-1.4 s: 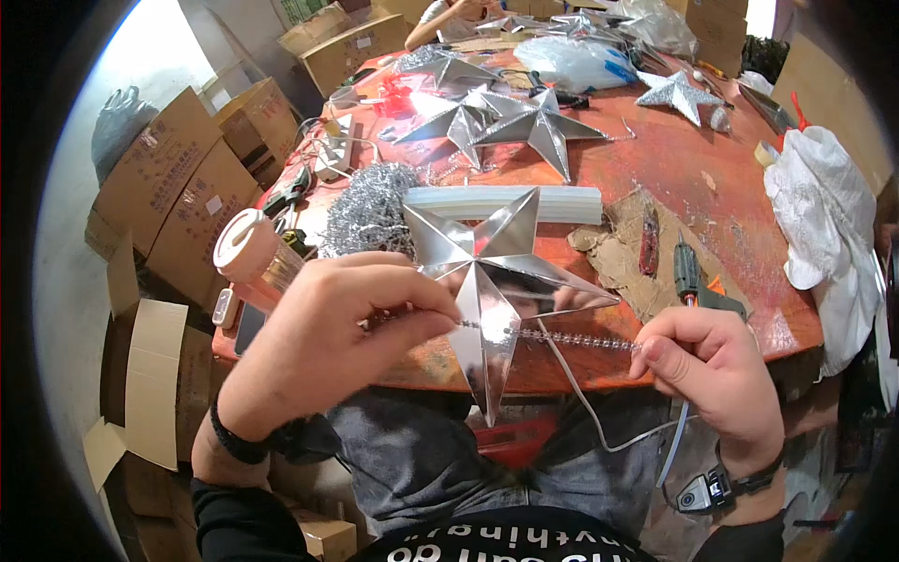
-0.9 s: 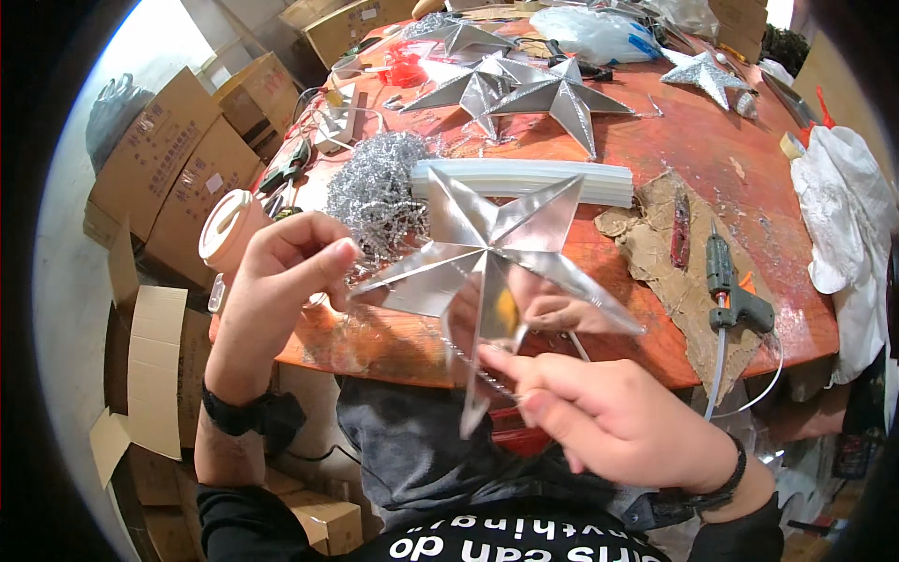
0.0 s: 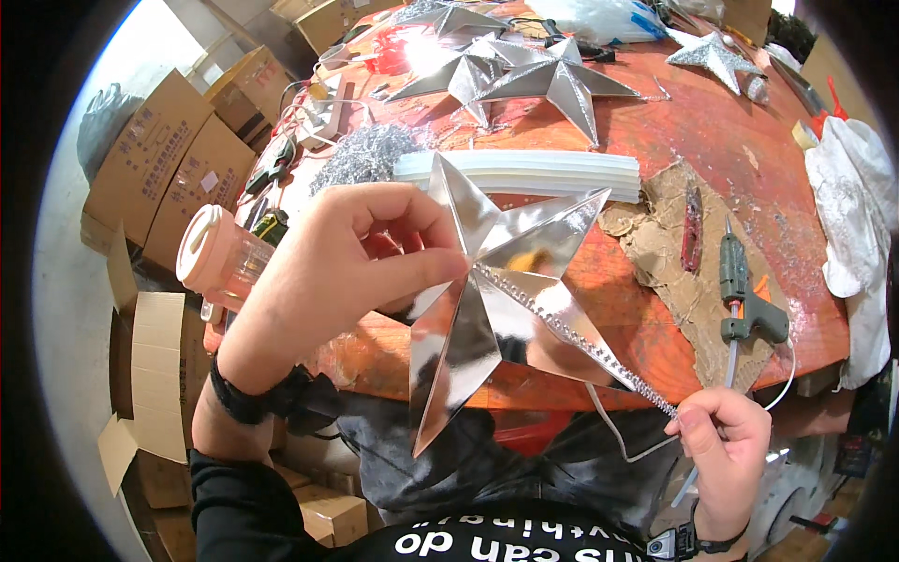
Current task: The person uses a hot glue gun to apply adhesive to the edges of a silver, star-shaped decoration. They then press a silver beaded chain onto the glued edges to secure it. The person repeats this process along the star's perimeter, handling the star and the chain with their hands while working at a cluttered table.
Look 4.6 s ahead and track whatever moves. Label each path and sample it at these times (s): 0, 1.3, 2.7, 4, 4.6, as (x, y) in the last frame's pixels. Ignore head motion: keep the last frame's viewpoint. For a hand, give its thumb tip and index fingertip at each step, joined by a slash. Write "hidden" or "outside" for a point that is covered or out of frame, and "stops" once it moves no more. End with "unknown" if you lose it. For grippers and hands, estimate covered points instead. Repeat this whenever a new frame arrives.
large mirrored silver star: (472, 264) (472, 264) (472, 264) (462, 268) (493, 263)
silver beaded chain: (573, 337) (563, 344) (553, 342) (557, 323) (613, 294)
left hand: (443, 267)/(435, 256) (469, 262)/(460, 258) (453, 258)/(448, 257) (450, 253)/(451, 257) (354, 198)/(371, 212)
right hand: (686, 405)/(679, 421) (673, 407)/(666, 419) (659, 408)/(658, 418) (718, 397)/(705, 353) (779, 323)/(776, 274)

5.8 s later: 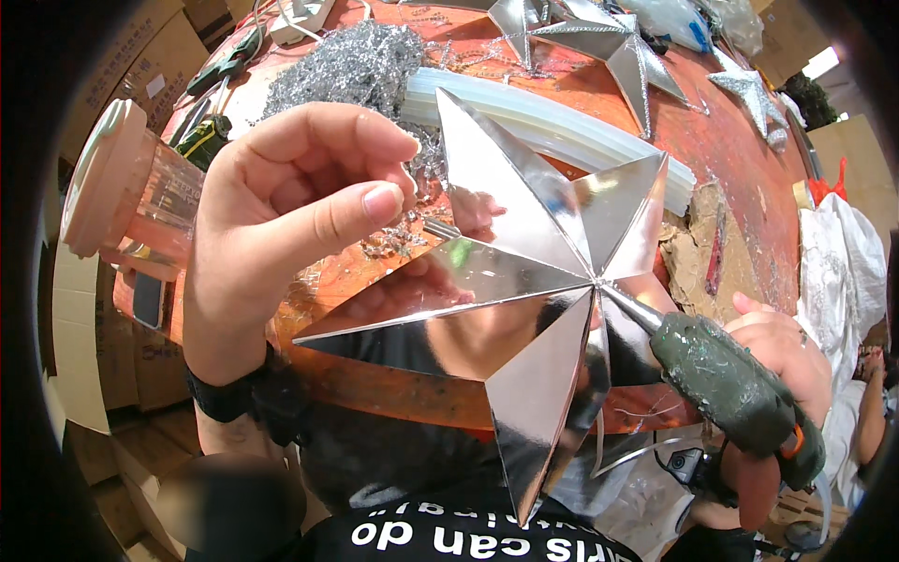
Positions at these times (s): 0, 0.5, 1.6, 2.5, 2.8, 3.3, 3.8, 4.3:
large mirrored silver star: (596, 282) (596, 282) (596, 282) (596, 282) (593, 275) (533, 258) stops
dark green hot glue gun: (733, 389) (705, 447) (661, 534) (731, 497) (761, 332) (744, 325) stops
silver beaded chain: hidden hidden hidden hidden hidden hidden (281, 100) outside
left hand: (398, 193)/(391, 148) (352, 149)/(372, 99) (369, 148)/(372, 72) (377, 271)/(408, 213) (409, 494)/(464, 447) (329, 169)/(338, 140) (241, 2)/(278, 5) outside
right hand: (719, 404)/(729, 365) (701, 430)/(716, 418) (681, 496)/(687, 476) (695, 523)/(723, 448) (748, 349)/(763, 330) (759, 367)/(768, 326) (793, 422)/(796, 400) unknown

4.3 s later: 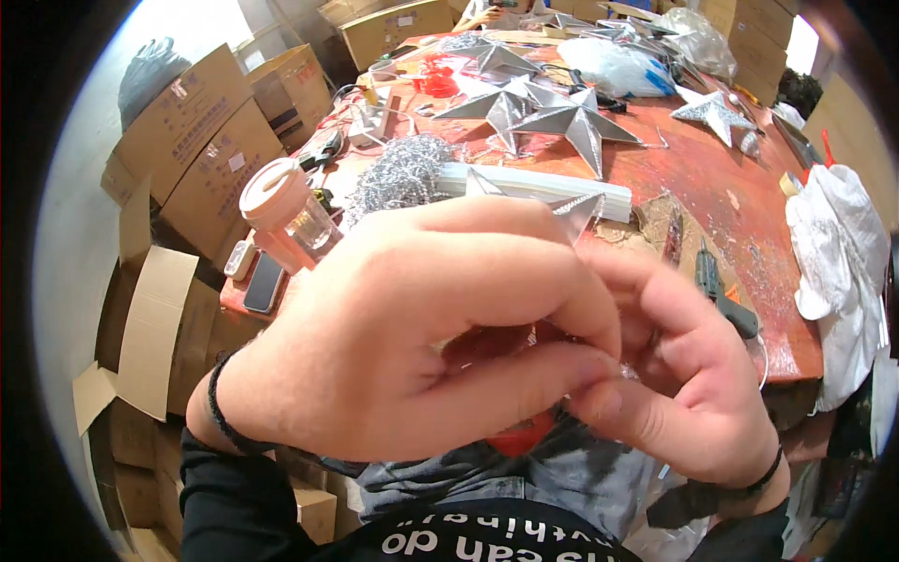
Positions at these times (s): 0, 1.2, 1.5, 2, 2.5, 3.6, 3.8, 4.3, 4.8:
large mirrored silver star: (569, 214) (569, 214) (569, 214) (569, 214) (569, 214) (569, 214) (569, 214) (569, 214) (551, 218)
silver beaded chain: (622, 372) (630, 330) (622, 321) (587, 269) (584, 280) (581, 289) stops
left hand: (562, 366)/(576, 341) (589, 329)/(591, 355) (572, 305)/(561, 328) (510, 225)/(492, 237) (520, 224)/(498, 228) (509, 243)/(490, 234) (506, 241)/(487, 236) stops
right hand: (596, 411)/(557, 275) (668, 337)/(652, 333) (670, 337)/(656, 332) (668, 322)/(663, 298) (669, 328)/(662, 307) (652, 341)/(652, 332) (648, 340)/(648, 330) stops

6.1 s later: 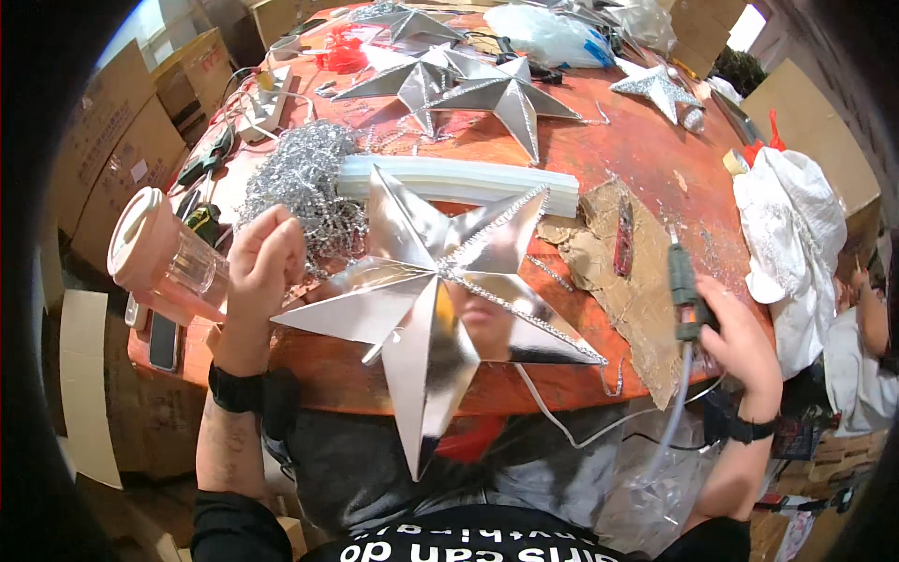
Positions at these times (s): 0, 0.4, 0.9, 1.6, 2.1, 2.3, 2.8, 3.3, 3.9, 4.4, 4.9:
large mirrored silver star: (438, 273) (438, 273) (438, 273) (438, 273) (438, 273) (438, 273) (438, 273) (438, 273) (438, 273) (438, 273) (471, 246)
dark green hot glue gun: (684, 292) (704, 274) (579, 337) (589, 350) (587, 397) (588, 402) (592, 457) (595, 480) (571, 506) (706, 311) (676, 309)
left hand: (289, 221)/(291, 250) (328, 248)/(338, 262) (307, 237)/(304, 251) (300, 225)/(314, 193) (291, 220)/(307, 178) (296, 222)/(311, 181) (288, 219)/(304, 179) (286, 221)/(291, 168) (291, 200)/(297, 177) (311, 268)/(306, 195) (295, 327)/(293, 288)
right hand: (710, 324)/(704, 280) (685, 341)/(685, 267) (587, 450)/(617, 325) (595, 414)/(629, 336) (611, 398)/(611, 370) (613, 405)/(611, 378) (613, 432)/(608, 421) (626, 451)/(618, 437) (602, 484)/(618, 462) (702, 335)/(721, 316) (708, 351)/(706, 297)

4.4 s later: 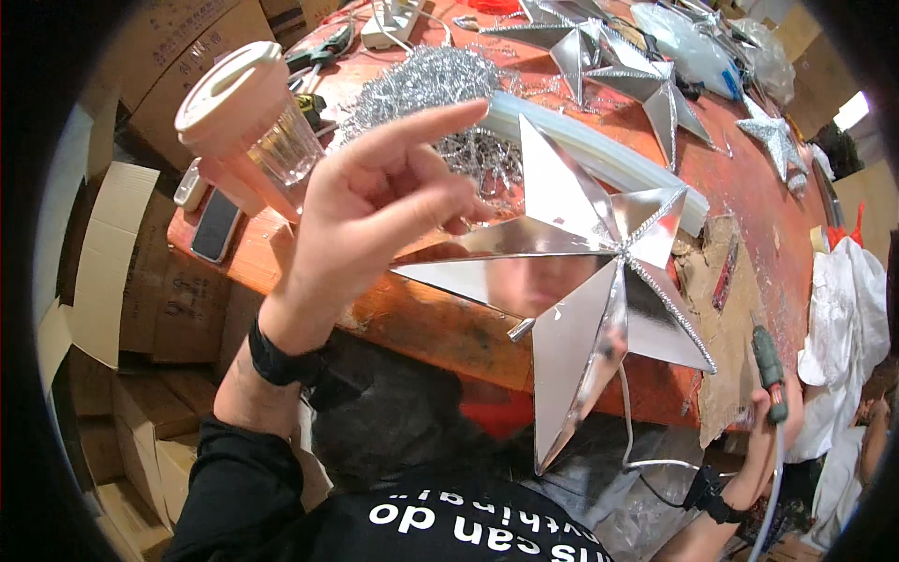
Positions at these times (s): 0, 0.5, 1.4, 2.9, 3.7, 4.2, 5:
dark green hot glue gun: (770, 368) (745, 355) stops
silver beaded chain: hidden hidden hidden (430, 411) (622, 441) (677, 419) (688, 466)
left hand: (459, 192)/(473, 109) (404, 253)/(411, 208) (251, 331)/(237, 302) (405, 397)/(415, 389) (457, 351)/(457, 342) (522, 365)/(521, 361) (664, 450)/(645, 436)
right hand: (760, 389)/(775, 378) (755, 406)/(771, 355) (408, 283)/(414, 233) (444, 490)/(430, 465) (751, 494)/(739, 482) (790, 449)/(777, 446) (710, 483)/(719, 437)

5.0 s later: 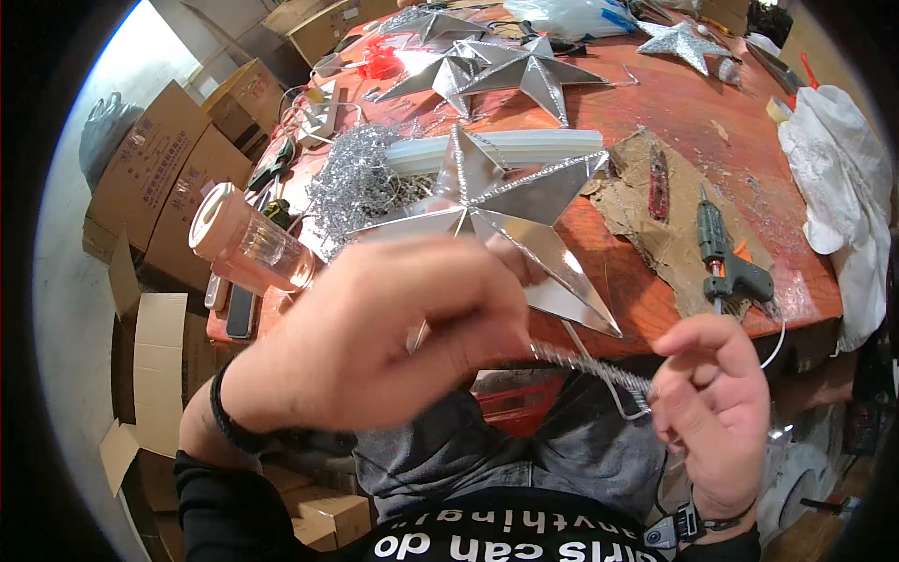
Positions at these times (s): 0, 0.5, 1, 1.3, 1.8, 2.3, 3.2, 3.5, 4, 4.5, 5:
silver beaded chain: (593, 367) (564, 270) (554, 268) (558, 273) (547, 272) (546, 273) (549, 278) (548, 275) (546, 245) (544, 240) (541, 238)
left hand: (512, 343)/(483, 333) (468, 199)/(445, 207) (462, 181)/(454, 179) (468, 208)/(467, 202) (464, 210)/(463, 206) (463, 209)/(464, 206) (463, 204)/(461, 207) (466, 203)/(464, 207) (461, 205)/(462, 210) (449, 205)/(469, 208) (470, 257)/(429, 207)
right hand: (665, 387)/(661, 334) (651, 337)/(656, 298) (650, 338)/(656, 291) (655, 333)/(653, 288) (648, 350)/(630, 332) (640, 353)/(631, 339) (641, 348)/(649, 326) (637, 352)/(645, 333) (652, 335)/(636, 282) (629, 313)/(601, 266) (627, 316)/(604, 265)

